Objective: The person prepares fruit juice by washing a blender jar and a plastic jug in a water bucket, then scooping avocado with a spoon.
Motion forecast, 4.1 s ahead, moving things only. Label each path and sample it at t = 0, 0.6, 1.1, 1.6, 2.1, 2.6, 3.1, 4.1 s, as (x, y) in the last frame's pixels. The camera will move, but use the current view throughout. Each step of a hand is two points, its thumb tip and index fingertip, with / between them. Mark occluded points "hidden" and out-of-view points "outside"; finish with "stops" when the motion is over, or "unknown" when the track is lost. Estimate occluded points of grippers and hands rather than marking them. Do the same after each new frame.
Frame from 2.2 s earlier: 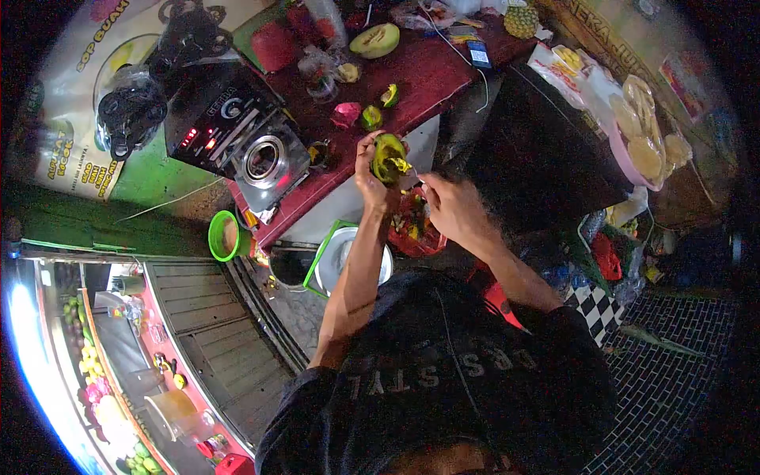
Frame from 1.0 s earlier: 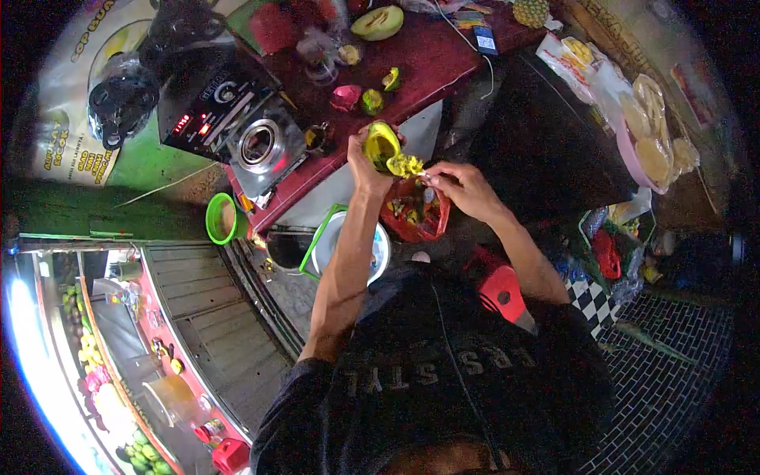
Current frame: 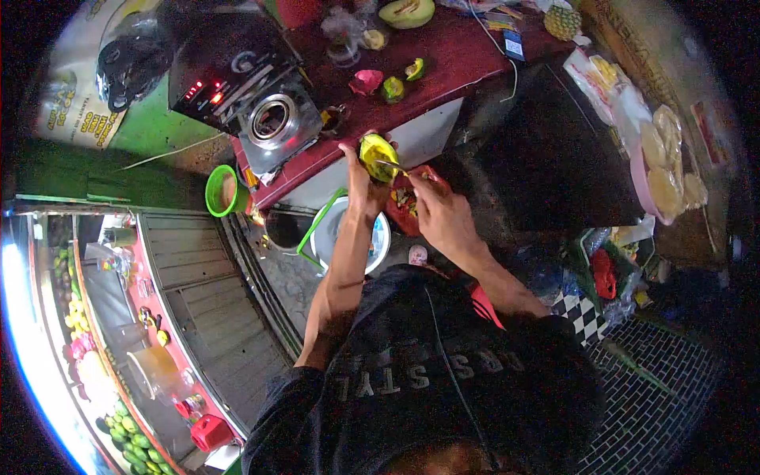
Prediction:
avocado half: (379, 157) (387, 152) (393, 151) (303, 222) (201, 327) (167, 405) (154, 399) (144, 411)
metal spoon: (400, 170) (411, 177) (435, 145) (428, 174) (277, 249) (160, 402) (150, 393) (147, 402)
left hand: (340, 145)/(378, 135) (344, 136)/(386, 127) (361, 138)/(388, 129) (302, 234)/(301, 207) (188, 337)/(192, 314) (166, 413)/(162, 400) (152, 407)/(151, 397) (144, 414)/(144, 415)
right hand: (420, 196)/(415, 173) (432, 205)/(426, 182) (458, 180)/(455, 161) (437, 190)/(435, 183) (292, 256)/(287, 247) (165, 394)/(156, 398) (153, 383)/(147, 390) (146, 399)/(148, 401)

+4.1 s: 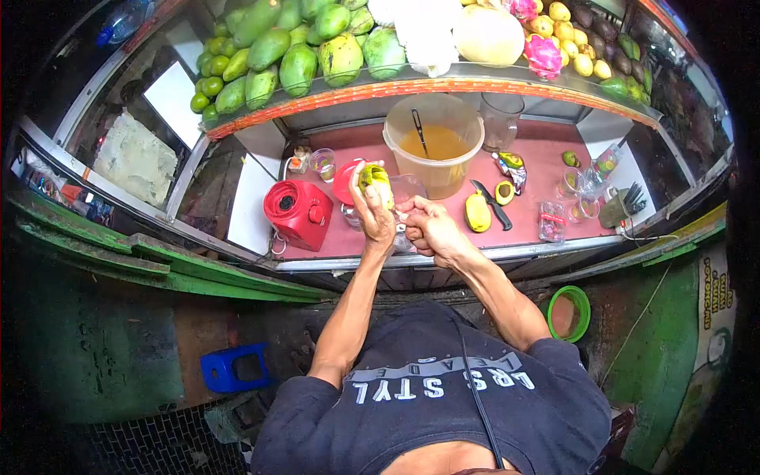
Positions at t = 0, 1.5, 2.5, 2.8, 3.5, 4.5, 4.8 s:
avocado half: (375, 184) (368, 182) (369, 180) (353, 175) (463, 242) stops
avocado half: (505, 191) (505, 191) (505, 191) (505, 191) (503, 189) (472, 385) (447, 462)
metal spoon: (397, 211) (378, 211) (379, 208) (394, 208) (508, 179) (489, 403) outside
left hand: (368, 186)/(363, 162) (338, 175)/(365, 166) (336, 166)/(352, 163) (322, 167)/(340, 158) (460, 231)/(453, 233) (478, 376)/(488, 376) (450, 467)/(460, 463)
right hand: (405, 218)/(398, 213) (386, 216)/(388, 213) (388, 212)/(387, 211) (408, 221)/(404, 218) (496, 191)/(516, 183) (472, 399)/(492, 406) (440, 474)/outside

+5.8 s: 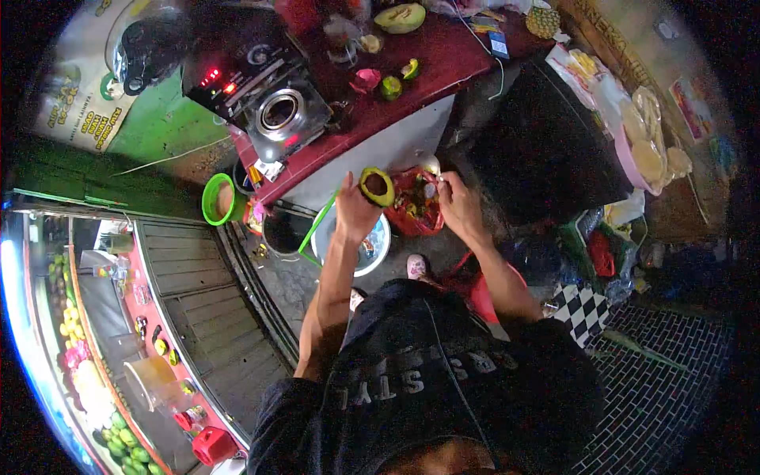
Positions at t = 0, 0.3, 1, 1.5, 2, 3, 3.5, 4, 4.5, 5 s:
avocado half: (376, 186) (391, 169) (377, 160) (371, 164) (369, 164) (401, 167) (399, 167) (393, 165) (392, 160) (387, 149)
metal spoon: (435, 171) (412, 154) (402, 153) (400, 168) (401, 176) (424, 153) (418, 159) (416, 153) (414, 161) (405, 172)
left hand: (373, 179)/(386, 176) (394, 172)/(397, 151) (356, 148)/(372, 138) (355, 153)/(365, 141) (359, 161)/(363, 144) (376, 151)/(408, 153) (374, 154)/(395, 144) (366, 152)/(394, 148) (373, 151)/(387, 141) (386, 153)/(375, 132)
right hand: (441, 183)/(444, 175) (432, 179)/(426, 156) (419, 180)/(415, 155) (415, 188)/(410, 168) (417, 187)/(412, 176) (446, 184)/(440, 158) (439, 187)/(433, 161) (438, 184)/(430, 156) (437, 195)/(428, 167) (422, 209)/(420, 178)

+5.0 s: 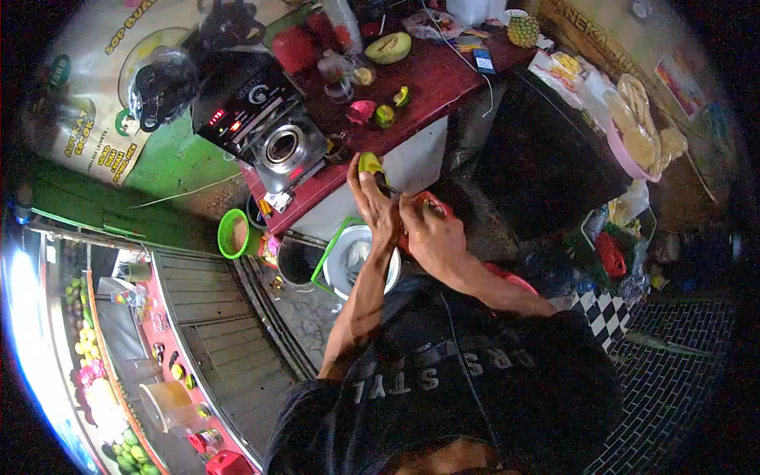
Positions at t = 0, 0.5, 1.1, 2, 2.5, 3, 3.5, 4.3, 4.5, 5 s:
avocado half: (372, 170) (383, 171) (385, 172) (384, 173) (385, 179) (398, 192) (405, 184) (381, 175) (383, 171) (393, 163)
metal spoon: (391, 190) (402, 162) (405, 168) (408, 177) (409, 197) (422, 199) (424, 199) (426, 158) (409, 156) (406, 175)
left hand: (372, 174)/(362, 157) (354, 169)/(380, 156) (364, 166)/(379, 159) (364, 168)/(377, 160) (372, 180)/(372, 163) (383, 172)/(401, 174) (389, 172)/(404, 170) (356, 164)/(376, 156) (359, 158)/(377, 151) (370, 152)/(393, 147)
right hand: (411, 223)/(405, 194) (425, 194)/(416, 166) (431, 190)/(423, 170) (427, 194)/(422, 182) (417, 198)/(416, 197) (429, 199)/(428, 196) (429, 202)/(431, 198) (441, 177)/(437, 168) (430, 179)/(423, 162) (424, 198)/(418, 182)

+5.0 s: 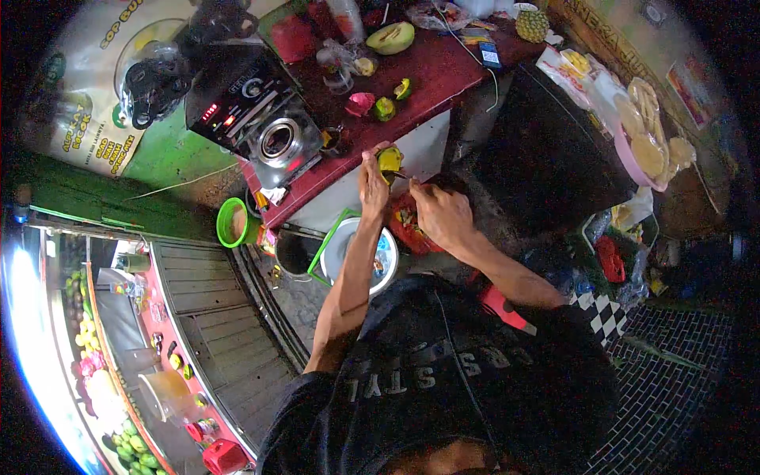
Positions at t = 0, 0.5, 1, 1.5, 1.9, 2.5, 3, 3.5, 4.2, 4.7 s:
avocado half: (388, 163) (390, 164) (393, 163) (407, 157) (413, 156) (425, 144) (436, 139) (443, 139) (437, 127) (425, 128)
metal spoon: (401, 176) (411, 163) (408, 181) (424, 164) (427, 168) (446, 151) (450, 150) (458, 141) (452, 132) (441, 142)
left hand: (365, 151)/(390, 145) (362, 149)/(389, 141) (373, 152)/(397, 150) (386, 145)/(408, 140) (398, 144)/(414, 141) (406, 125)/(429, 129) (424, 121)/(438, 125) (433, 115)/(449, 129) (425, 107)/(441, 113) (408, 108)/(422, 110)
right hand: (420, 201)/(413, 184) (433, 187)/(428, 169) (429, 201)/(425, 183) (444, 192)/(441, 169) (444, 188)/(441, 171) (469, 174)/(462, 158) (464, 172)/(458, 157) (478, 159)/(470, 148) (470, 159)/(465, 140) (461, 172)/(454, 147)

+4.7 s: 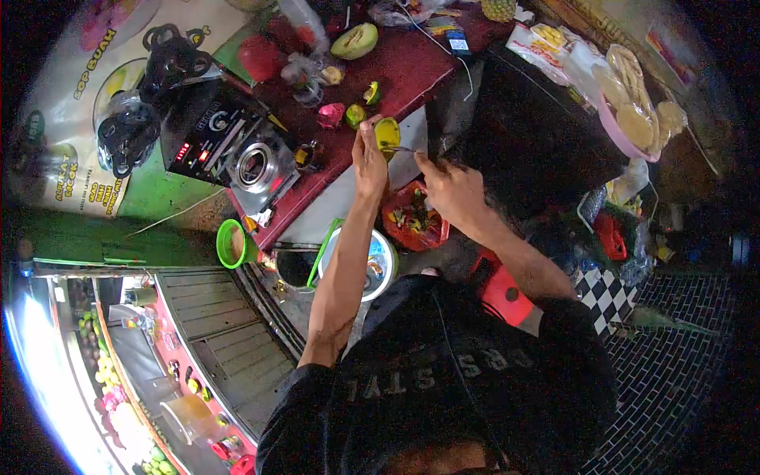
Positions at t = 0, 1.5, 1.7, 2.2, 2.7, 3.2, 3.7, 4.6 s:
avocado half: (386, 138) (390, 154) (394, 155) (398, 148) (394, 140) (373, 136) (368, 145) (359, 186)
metal spoon: (405, 150) (402, 163) (408, 164) (417, 154) (416, 149) (412, 146) (392, 135) (398, 180)
left hand: (363, 121)/(383, 119) (380, 140)/(387, 141) (385, 141)/(392, 139) (390, 130)/(402, 133) (381, 121)/(394, 125) (342, 122)/(366, 115) (342, 139)/(364, 127) (341, 178)/(353, 168)
right hand: (430, 177)/(419, 153) (419, 173)/(412, 163) (418, 171)/(416, 165) (427, 158)/(424, 155) (437, 157)/(428, 149) (439, 163)/(427, 146) (419, 163)/(405, 138) (412, 187)/(404, 181)

